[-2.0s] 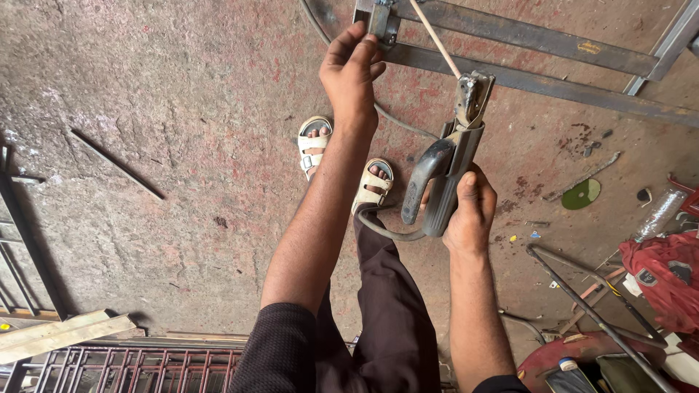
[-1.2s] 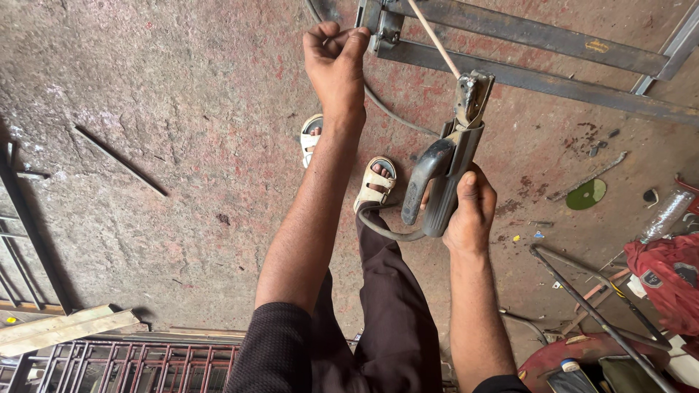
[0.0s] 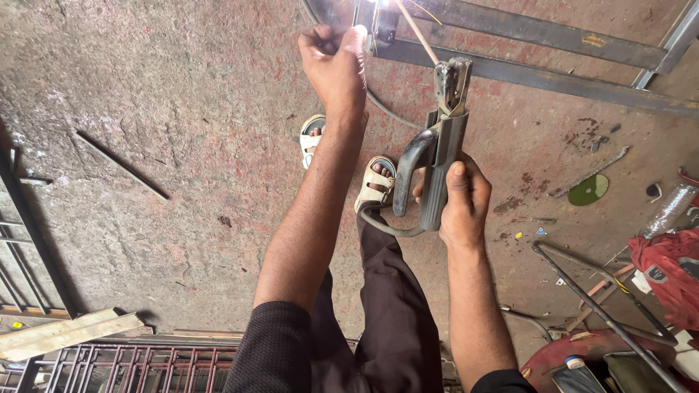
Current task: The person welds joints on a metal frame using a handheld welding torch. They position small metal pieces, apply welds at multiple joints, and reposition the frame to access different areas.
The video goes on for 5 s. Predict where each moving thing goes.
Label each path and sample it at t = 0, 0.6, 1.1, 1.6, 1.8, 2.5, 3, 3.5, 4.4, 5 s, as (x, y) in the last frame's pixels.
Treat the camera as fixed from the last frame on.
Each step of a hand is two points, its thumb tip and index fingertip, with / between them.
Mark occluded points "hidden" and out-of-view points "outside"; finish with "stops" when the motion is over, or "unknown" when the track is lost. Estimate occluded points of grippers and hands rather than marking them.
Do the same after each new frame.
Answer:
welding electrode holder with rod and cable: (441, 151) (455, 153) (442, 157) (438, 155) (437, 152) (454, 153) (448, 153) (458, 159) (279, 150) (270, 134)
left hand: (351, 33)/(329, 29) (349, 38)/(330, 34) (352, 29)/(330, 35) (351, 30)/(330, 36) (352, 36)/(331, 26) (350, 30)/(329, 37) (353, 30)/(332, 37) (352, 31)/(332, 34) (147, 185)/(141, 176) (96, 134)/(89, 121)
right hand: (460, 168)/(438, 153) (478, 170)/(443, 163) (465, 171)/(438, 157) (461, 166)/(433, 157) (460, 165)/(429, 161) (478, 173)/(448, 153) (472, 170)/(443, 153) (483, 176)/(448, 155) (263, 176)/(289, 158) (253, 157)/(281, 144)

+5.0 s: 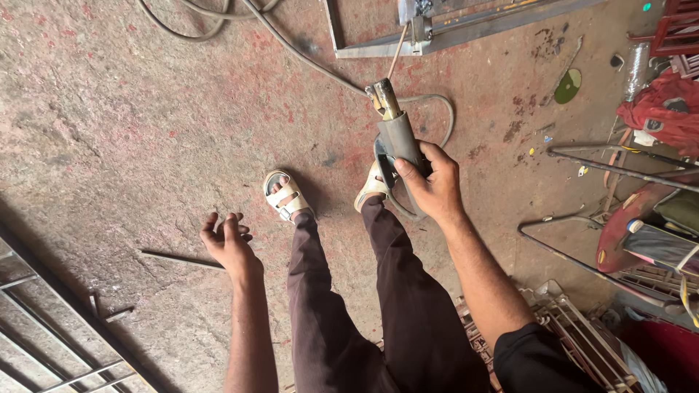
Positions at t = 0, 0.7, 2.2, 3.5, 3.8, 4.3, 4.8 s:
welding electrode holder with rod and cable: (399, 140) (402, 134) (407, 135) (460, 160) (478, 127) (474, 36) (573, 178)
left hand: (230, 219)/(216, 214) (231, 222)/(216, 219) (236, 219)/(221, 213) (332, 191)/(318, 183) (344, 191)/(331, 185) (325, 211)/(313, 203) (363, 187)/(353, 177)
right hand: (398, 161)/(406, 144) (401, 156)/(410, 143) (407, 157)/(413, 139) (460, 182)/(460, 168) (467, 150)/(480, 127) (452, 51)/(484, 29) (555, 181)/(567, 178)

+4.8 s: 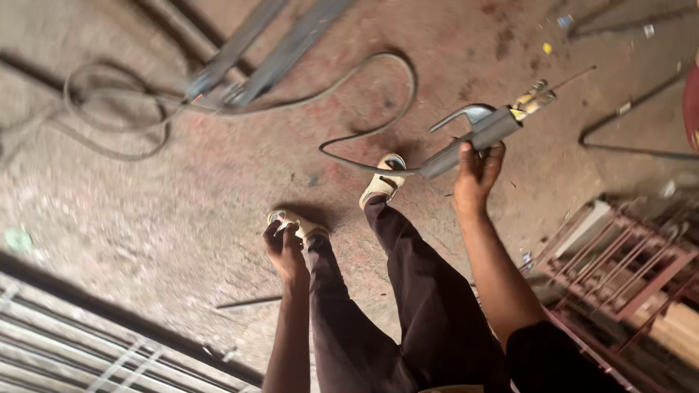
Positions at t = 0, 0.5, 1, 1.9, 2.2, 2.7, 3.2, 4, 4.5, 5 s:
welding electrode holder with rod and cable: (486, 131) outside outside outside outside outside (616, 6) outside outside outside
small flat metal piece: hidden hidden hidden outside outside outside outside outside (512, 10) outside
left hand: (290, 229)/(280, 222) (394, 137)/(379, 129) (451, 31)/(435, 24) outside outside outside (573, 10)/(572, 12) outside (514, 13)/(492, 11) outside
right hand: (465, 145)/(482, 133) outside outside outside outside outside (613, 13)/(615, 12) outside outside outside

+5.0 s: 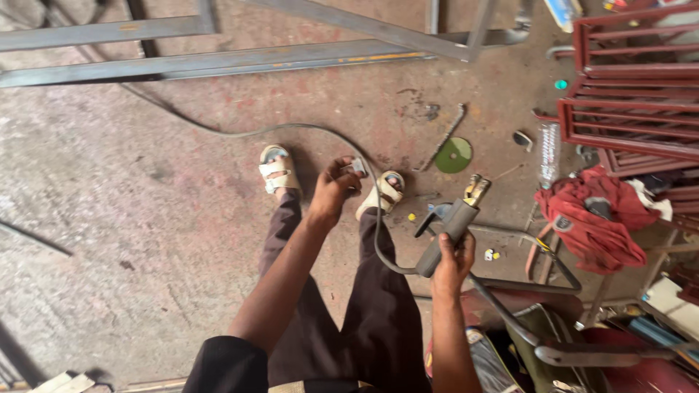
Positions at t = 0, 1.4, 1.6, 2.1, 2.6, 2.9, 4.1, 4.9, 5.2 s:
welding electrode holder with rod and cable: (454, 224) (477, 208) (476, 210) (499, 146) (517, 157) (536, 163) (492, 156) (485, 136) (488, 130)
small flat metal piece: (358, 167) hidden hidden (428, 99) hidden hidden (425, 95) (463, 49) (428, 66)
left hand: (355, 175)/(354, 159) (425, 109)/(428, 103) (403, 131)/(405, 128) (395, 137)/(389, 127) (412, 117)/(415, 108) (424, 111)/(428, 105) (418, 108)/(423, 106) (451, 71)/(453, 75) (403, 88)/(409, 87)
right hand: (443, 235)/(454, 224) (467, 218)/(477, 209) (467, 220)/(476, 212) (491, 153)/(500, 152) (536, 146)/(535, 153) (530, 160)/(531, 162) (481, 165)/(488, 157) (477, 139)/(489, 131) (478, 136)/(487, 133)

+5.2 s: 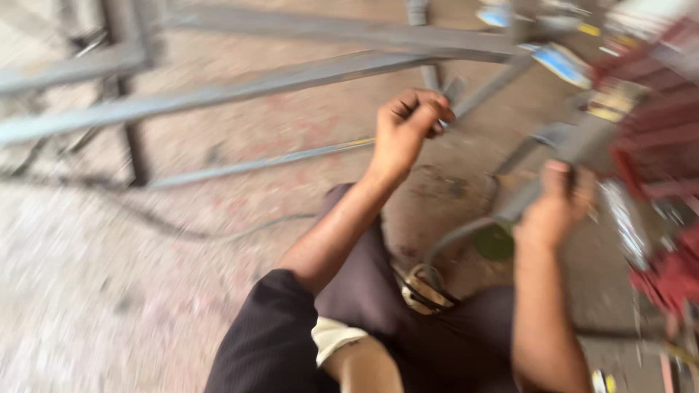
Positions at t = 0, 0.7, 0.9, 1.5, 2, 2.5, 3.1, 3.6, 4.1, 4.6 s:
welding electrode holder with rod and cable: (568, 155) (555, 155) (516, 127) (254, 93) (268, 106) (262, 116) (259, 119) (286, 129) (297, 131) (307, 126)
small flat metal piece: (453, 90) (164, 70) (166, 64) (181, 70) (191, 67) (190, 67) (189, 67) (188, 66) (191, 69) (198, 64)
left hand: (428, 104)/(436, 104) (129, 90)/(144, 96) (129, 86)/(146, 94) (151, 86)/(169, 91) (160, 84)/(178, 90) (156, 84)/(175, 92) (155, 85)/(173, 91) (154, 82)/(173, 91) (158, 83)/(176, 92) (163, 80)/(181, 91)
right hand: (554, 165)/(565, 161) (588, 129)/(568, 122) (545, 114)/(519, 111) (275, 105)/(258, 81) (286, 112)/(265, 98) (280, 121)/(260, 106) (276, 123)/(258, 113) (304, 134)/(283, 125) (316, 134)/(290, 134) (325, 132)/(303, 127)

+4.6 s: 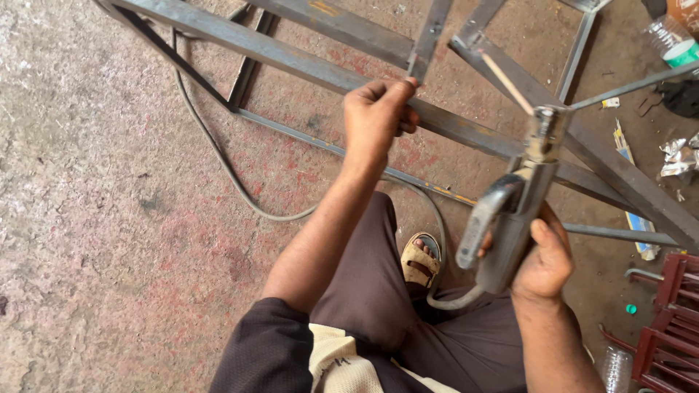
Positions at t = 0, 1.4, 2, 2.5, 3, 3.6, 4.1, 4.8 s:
welding electrode holder with rod and cable: (519, 205) (503, 219) (504, 216) (521, 217) (506, 208) (498, 204) (506, 212) (503, 214)
small flat metal piece: (417, 68) (413, 72) (413, 72) (414, 74) (414, 73) (412, 71) (419, 54) (421, 60)
left hand: (410, 79)/(412, 95) (401, 84)/(404, 100) (400, 82)/(405, 97) (402, 84)/(404, 99) (402, 81)/(405, 97) (400, 81)/(403, 95) (396, 68)/(393, 52) (417, 57)/(392, 79)
right hand: (543, 227)/(507, 200) (525, 242)/(494, 208) (525, 238)/(496, 207) (498, 239)/(503, 202) (482, 220)/(494, 196) (480, 224)/(486, 194) (487, 230)/(495, 197) (482, 234)/(491, 204)

